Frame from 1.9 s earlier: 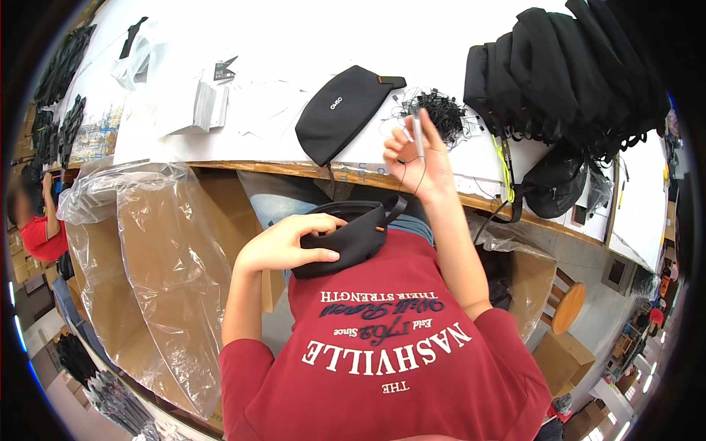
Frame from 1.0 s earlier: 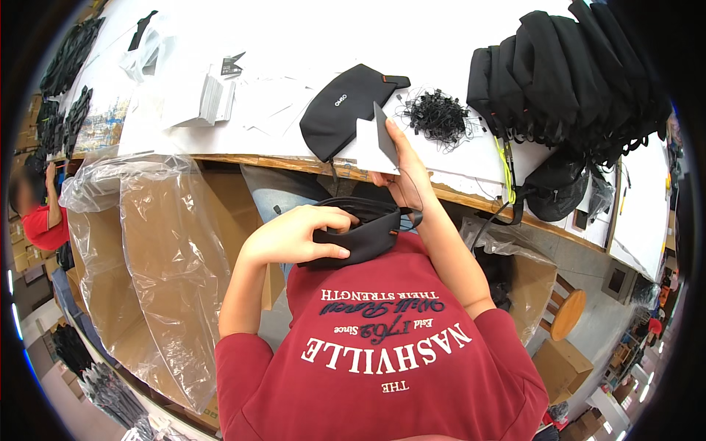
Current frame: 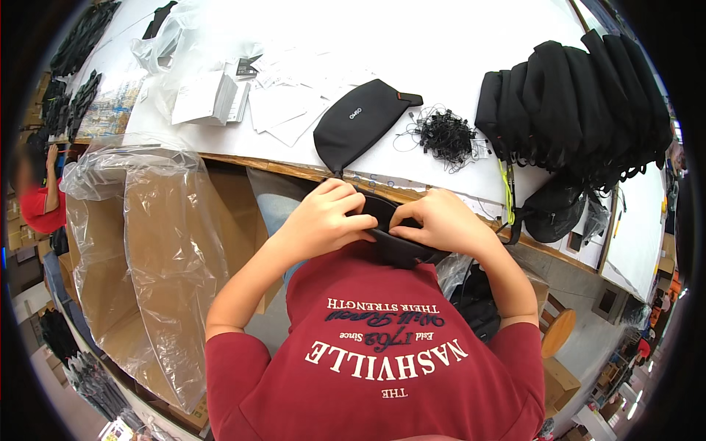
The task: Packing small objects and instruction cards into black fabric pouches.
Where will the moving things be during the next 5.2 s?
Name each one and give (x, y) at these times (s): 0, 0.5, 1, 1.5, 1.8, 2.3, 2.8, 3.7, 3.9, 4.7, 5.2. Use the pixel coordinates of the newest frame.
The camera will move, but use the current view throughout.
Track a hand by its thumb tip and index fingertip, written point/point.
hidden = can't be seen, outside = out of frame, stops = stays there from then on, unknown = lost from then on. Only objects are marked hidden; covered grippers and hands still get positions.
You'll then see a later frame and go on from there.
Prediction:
black zippered fabric pouch: (386, 229) (382, 227) (384, 192) (354, 158) (342, 157) (380, 198) (380, 199) (346, 165) (345, 167) (376, 187) (393, 203)
small white sachet: hidden (306, 85) (376, 102) hidden hidden hidden hidden hidden hidden hidden hidden
left hand: (367, 239)/(366, 228) (326, 93)/(318, 87) (358, 114)/(359, 104) (341, 170)/(350, 141) (337, 156)/(340, 138) (380, 202)/(383, 174) (382, 192)/(381, 170) (332, 97)/(349, 97) (328, 97)/(343, 96) (333, 189)/(317, 135) (344, 191)/(330, 168)
right hand: (395, 236)/(399, 228) (401, 256)/(404, 241) (419, 223)/(419, 214) (394, 205)/(395, 186) (405, 196)/(400, 182) (433, 162)/(438, 141) (429, 164)/(431, 155) (376, 233)/(376, 228) (376, 237)/(375, 232) (430, 191)/(408, 177) (476, 194)/(439, 155)

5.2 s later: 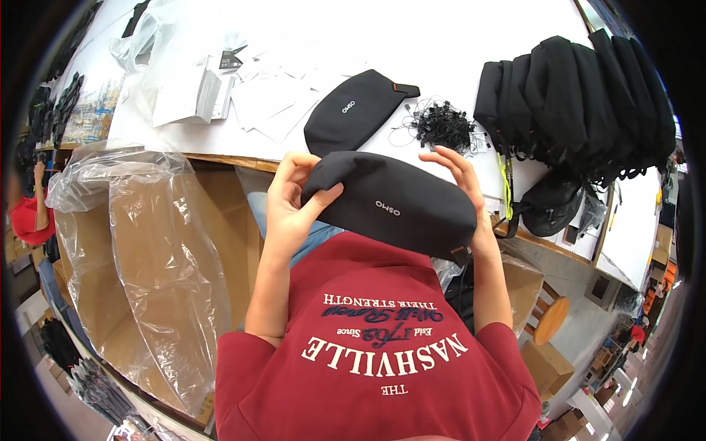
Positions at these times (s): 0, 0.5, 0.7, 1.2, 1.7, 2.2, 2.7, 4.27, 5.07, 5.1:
black zippered fabric pouch: (392, 205) (395, 207) (407, 210) (421, 200) hidden hidden hidden hidden hidden hidden
folded black-and-white instruction card: hidden hidden hidden hidden hidden hidden hidden (232, 89) (363, 163) (366, 167)
left hand: (339, 192)/(324, 168) (345, 200)/(343, 181) (347, 194)/(343, 185) (334, 198)/(340, 165) (351, 184)/(358, 183) (361, 196)/(365, 199) (274, 126)/(262, 103) (242, 108)/(232, 107) (373, 162)/(375, 149) (378, 166)/(380, 153)
right hand: (478, 198)/(438, 151) (444, 206)/(447, 187) (456, 209)/(458, 197) (474, 185)/(467, 177) unknown

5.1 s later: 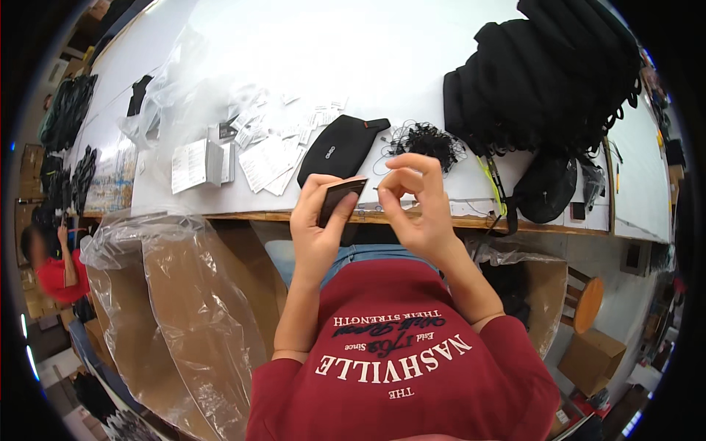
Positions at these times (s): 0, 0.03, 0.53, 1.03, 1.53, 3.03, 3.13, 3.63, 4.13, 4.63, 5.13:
black zippered fabric pouch: (336, 152) (336, 152) (336, 152) (336, 152) (336, 152) (325, 192) (324, 191) (320, 205) stops
folded black-and-white instruction card: (342, 200) (345, 202) (343, 221) (355, 232) (356, 240) (372, 200) (372, 207) (367, 242) (361, 267) (372, 262) (366, 274)
thin black tag string: (376, 190) (374, 193) (368, 197) (372, 210) (356, 221) hidden hidden (383, 211) (372, 236) stops
left hand: (349, 196)/(349, 185) (354, 199)/(353, 187) (357, 216)/(351, 205) (341, 225)/(353, 221) (346, 222)/(346, 217) (353, 231)/(348, 218) (352, 231)/(350, 218) (322, 230)/(330, 230) (362, 241)/(365, 247) (368, 249)/(365, 254) (373, 248)/(364, 252)
right hand: (389, 188)/(397, 157) (383, 193)/(393, 161) (368, 201)/(375, 183) (370, 213)/(375, 203) (359, 225)/(362, 220) (371, 222)/(367, 215) (368, 226)/(366, 218) (406, 208)/(406, 199) (375, 232)/(369, 213) (371, 242)/(370, 224) (375, 219)/(366, 215)

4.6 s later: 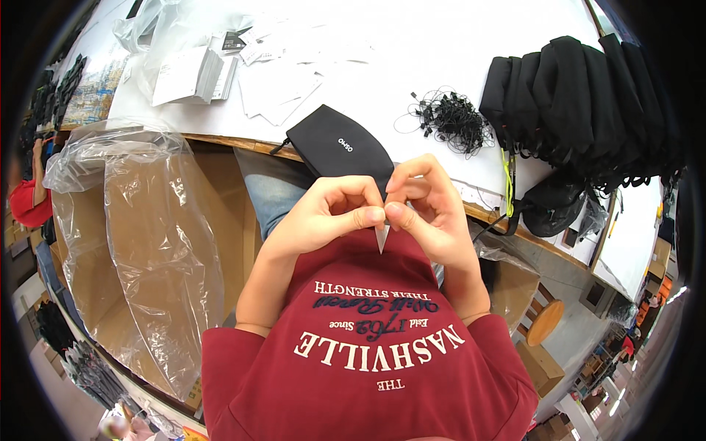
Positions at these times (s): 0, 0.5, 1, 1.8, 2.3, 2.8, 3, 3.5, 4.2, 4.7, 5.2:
black zippered fabric pouch: (340, 149) (340, 149) (337, 153) (361, 171) (349, 182) (348, 192) (348, 199) (300, 177) (340, 199) (371, 208) (386, 201)
folded black-and-white instruction card: (382, 234) (370, 244) (376, 236) (384, 225) (392, 235) (397, 222) (399, 216) (424, 209) (483, 123) (486, 140) hidden
thin black tag string: (386, 212) (389, 208) hidden hidden hidden hidden hidden (377, 172) (448, 147) hidden hidden
left hand: (382, 217)/(374, 221) (385, 216)/(370, 216) (412, 276)/(401, 267) (343, 188)/(355, 181) (338, 194)/(354, 184) (337, 218)/(351, 206) (328, 215)/(333, 200) (284, 185)/(278, 175) (330, 224)/(319, 211) (350, 228)/(345, 214) (368, 204)/(372, 195)
right hand: (387, 210)/(392, 189) (400, 186)/(388, 177) (350, 192)/(342, 156) (396, 174)/(383, 155) (389, 190)/(375, 171) (381, 177)/(365, 165) (382, 189)/(367, 146) (426, 228)/(396, 173) (492, 135)/(474, 125) (494, 134)/(474, 131) (398, 201)/(402, 198)

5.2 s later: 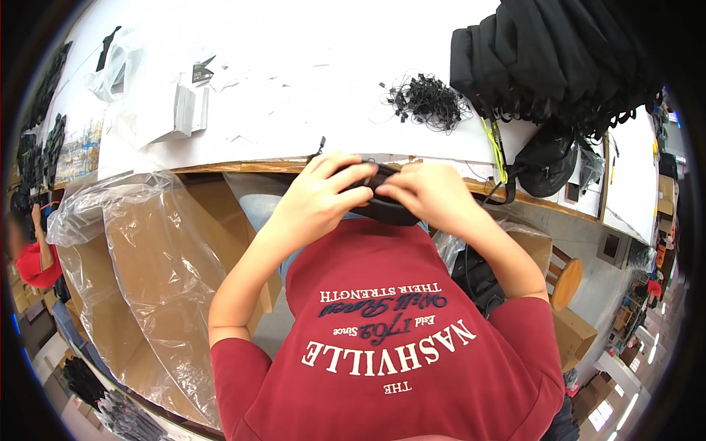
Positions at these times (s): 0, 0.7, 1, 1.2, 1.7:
black zippered fabric pouch: (373, 193) (377, 180) (373, 143) (358, 141) (360, 117)
small white sachet: hidden (274, 70) (307, 58) (297, 54) hidden
left hand: (358, 201)/(360, 190) (283, 72)/(272, 61) (295, 52)/(293, 44) (302, 53)/(306, 44) (323, 87)/(285, 56)
right hand: (387, 191)/(392, 188) (405, 199)/(415, 188) (405, 167)/(415, 156) (392, 164)/(402, 153) (393, 142)/(402, 130)

